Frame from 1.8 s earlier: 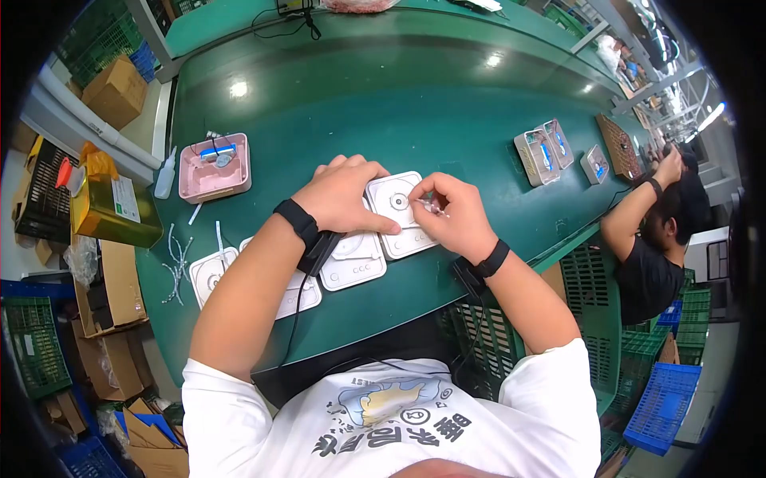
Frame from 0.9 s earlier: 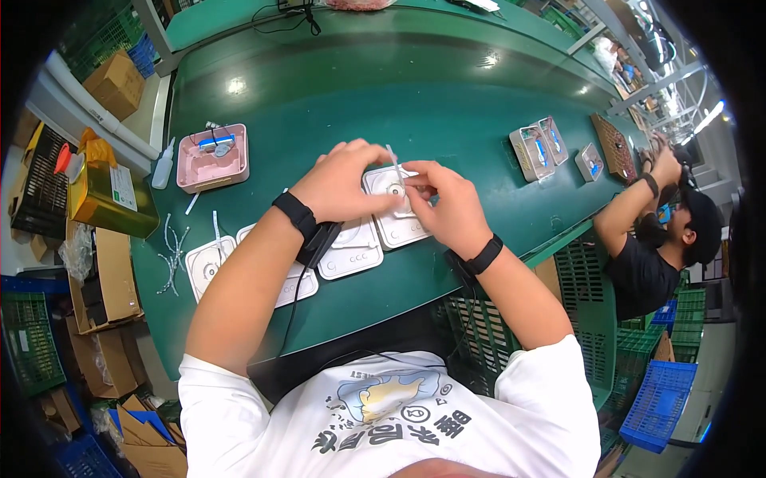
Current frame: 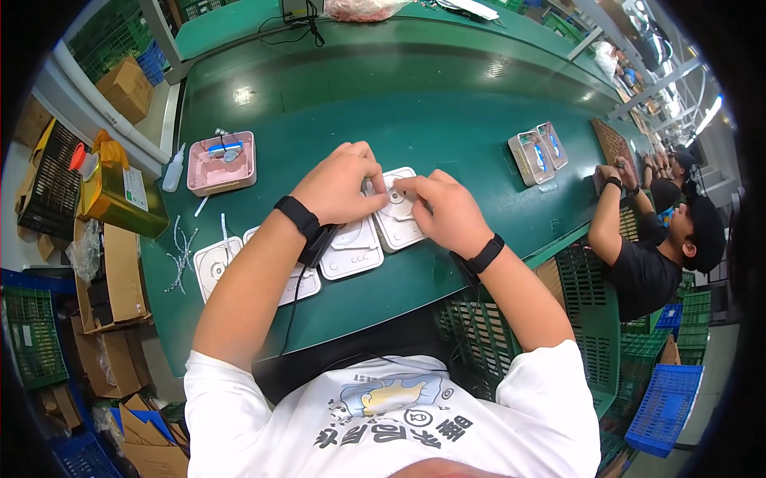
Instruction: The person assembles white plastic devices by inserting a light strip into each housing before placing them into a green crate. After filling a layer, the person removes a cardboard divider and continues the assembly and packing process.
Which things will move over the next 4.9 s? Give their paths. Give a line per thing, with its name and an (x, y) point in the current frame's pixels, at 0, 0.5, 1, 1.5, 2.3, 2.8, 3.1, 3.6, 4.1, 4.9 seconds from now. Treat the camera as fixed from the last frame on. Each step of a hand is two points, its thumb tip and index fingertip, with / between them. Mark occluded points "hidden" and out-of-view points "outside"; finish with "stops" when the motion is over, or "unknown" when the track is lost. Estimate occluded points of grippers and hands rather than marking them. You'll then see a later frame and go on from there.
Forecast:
white plastic device housing: (399, 208) (398, 210) (401, 213) (405, 214) (411, 217) (419, 203) (418, 198) (420, 198) (419, 201) (425, 162)
left hand: (382, 199)/(376, 192) (386, 190)/(381, 185) (393, 196)/(392, 185) (395, 199)/(396, 190) (401, 213)/(391, 195) (399, 188)/(400, 177) (401, 194)/(400, 191) (404, 197)/(401, 192) (401, 195)/(401, 183) (388, 132)/(399, 140)
right hand: (419, 201)/(402, 186) (413, 201)/(396, 191) (408, 208)/(414, 206) (419, 211)/(420, 204) (414, 208)/(415, 200) (421, 198)/(432, 188) (425, 182)/(431, 188) (426, 183)/(430, 192) (423, 186)/(430, 193) (411, 189)/(442, 132)

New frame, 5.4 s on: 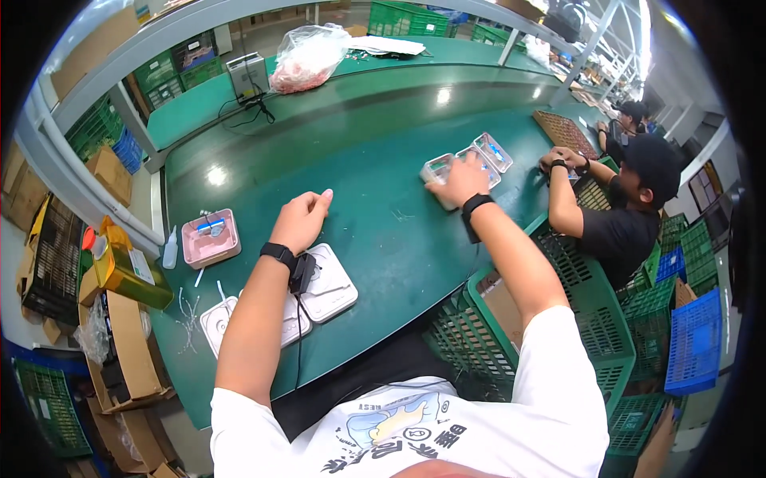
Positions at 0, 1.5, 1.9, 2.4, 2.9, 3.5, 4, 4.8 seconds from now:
white plastic device housing: (443, 177) (468, 174) stops
white plastic device housing: (323, 283) (322, 276) (321, 274) (320, 275) (318, 265) stops
left hand: (330, 192)/(325, 205) (319, 254)/(312, 255) (320, 254)/(312, 254) (320, 252)/(310, 253) (314, 241)/(308, 243) stops
right hand: (433, 188)/(456, 164) (341, 267)/(342, 259) (340, 266)/(338, 257) (335, 263)/(335, 250) (335, 252)/(335, 241) (331, 244)/(333, 233) (336, 251)/(333, 238) (336, 244)/(335, 236)

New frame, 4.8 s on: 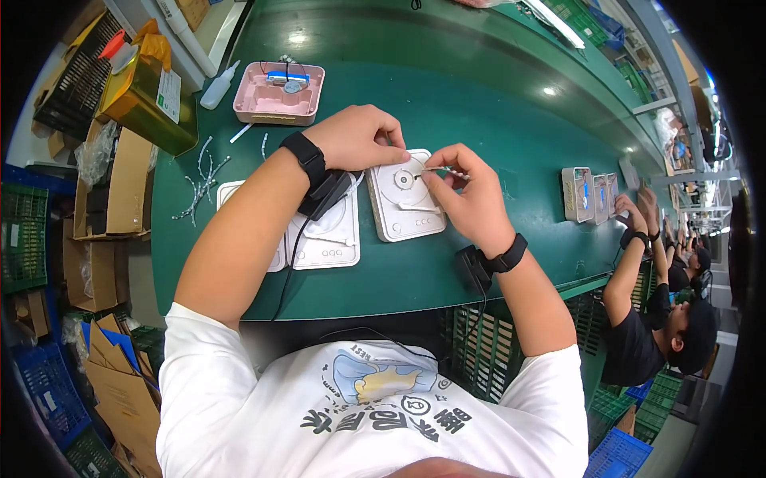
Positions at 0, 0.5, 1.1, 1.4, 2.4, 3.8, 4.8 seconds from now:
left hand: (407, 159)/(392, 153) (407, 161)/(394, 155) (408, 160)/(394, 154) (409, 160)/(395, 154) (403, 165)/(399, 153) (376, 180)/(366, 173) (380, 239)/(397, 185)
right hand: (427, 178)/(430, 169) (423, 180)/(428, 171) (422, 190)/(423, 181) (422, 187)/(425, 176) (420, 179)/(419, 153) (432, 182)/(407, 162) (410, 191)/(405, 175)

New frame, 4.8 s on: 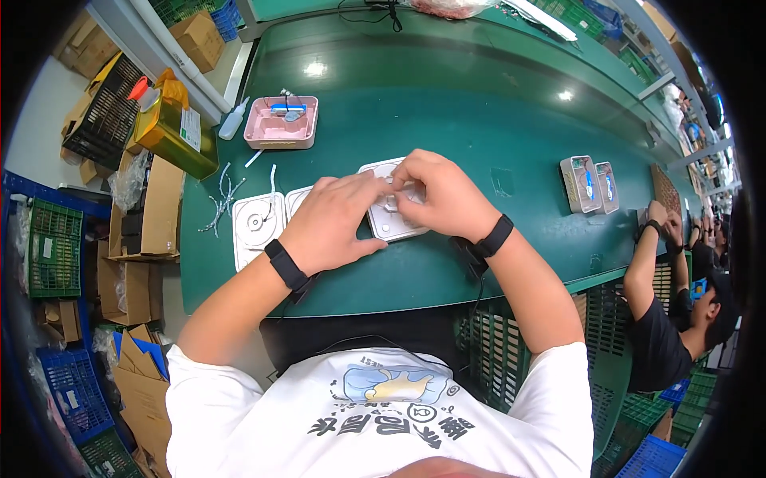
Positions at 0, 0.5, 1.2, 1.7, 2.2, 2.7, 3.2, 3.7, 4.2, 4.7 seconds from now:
white plastic device housing: (394, 201) (398, 199) (403, 197) (399, 212) (400, 212) (406, 211) (463, 162) (583, 179) (573, 175) (573, 175)
white plastic device housing: (314, 222) (314, 222) (314, 222) (314, 222) (314, 222) (314, 222) (314, 222) (380, 229) (405, 208) (404, 209)
left hand: (377, 243)/(386, 192) (381, 241)/(396, 175) (384, 236)/(400, 196) (394, 215)/(395, 207) (397, 216)/(394, 212) (402, 234)/(407, 190) (355, 175)/(353, 136) (367, 261)/(368, 175) (400, 246)/(389, 162) (404, 246)/(385, 166)
right hand: (402, 197)/(395, 183) (408, 205)/(415, 201) (415, 188)/(417, 175) (424, 213)/(432, 205) (427, 213)/(433, 205) (428, 216)/(430, 205) (454, 194)/(482, 145) (522, 162)/(541, 163) (406, 189)/(416, 160) (414, 194)/(423, 180)

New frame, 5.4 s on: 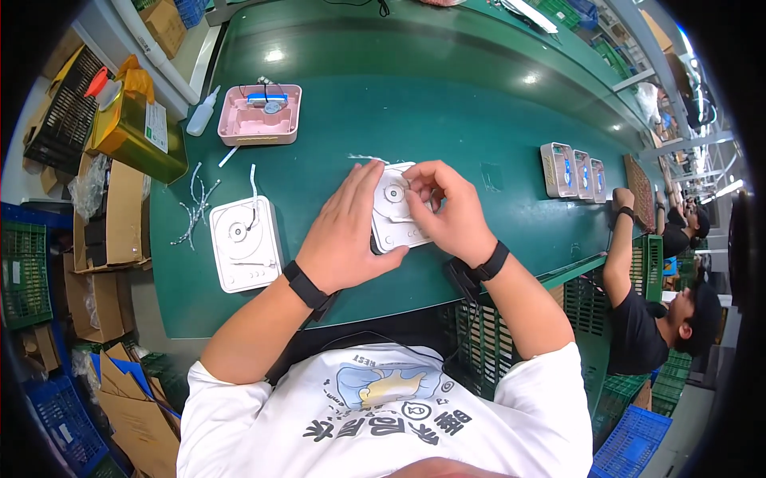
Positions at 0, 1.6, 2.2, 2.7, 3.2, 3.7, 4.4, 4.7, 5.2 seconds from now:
right hand: (410, 197)/(414, 182) (414, 204)/(416, 194) (414, 205)/(414, 193) (413, 202)/(415, 192) (411, 193)/(415, 179) (415, 196)/(416, 187) (406, 189)/(401, 174) (406, 189)/(398, 176) (410, 196)/(390, 182)

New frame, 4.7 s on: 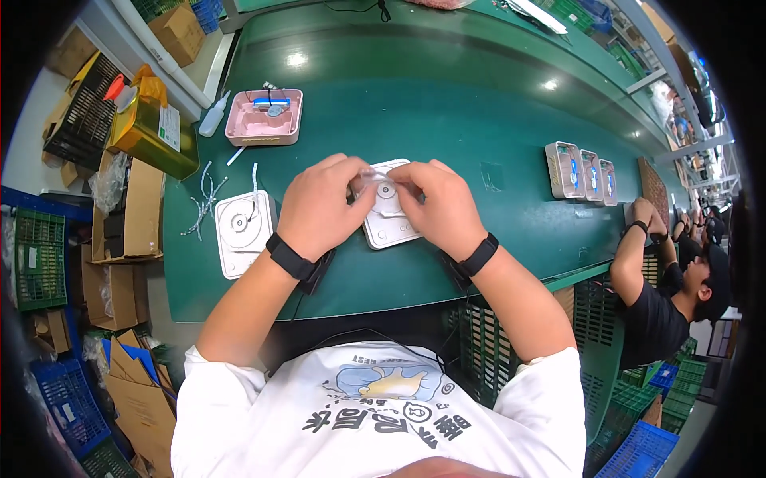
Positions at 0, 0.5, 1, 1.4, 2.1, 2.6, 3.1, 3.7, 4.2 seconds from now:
white plastic device housing: (391, 204) (391, 206) (389, 208) (390, 212) (394, 209) (393, 211) (382, 217) (380, 217) (418, 196)
left hand: (371, 185)/(367, 176) (364, 194)/(355, 195) (386, 241)/(384, 198) (375, 248)/(374, 181) (375, 249)/(391, 194) (380, 246)/(388, 208) (381, 222)/(382, 209) (379, 214)/(374, 179) (347, 201)/(349, 180)
right hand: (401, 187)/(393, 174) (405, 193)/(386, 179) (408, 198)/(387, 185) (399, 210)/(400, 203) (408, 207)/(414, 197) (405, 201)/(413, 192) (406, 215)/(412, 208) (409, 217)/(411, 202) (399, 225)/(421, 163)

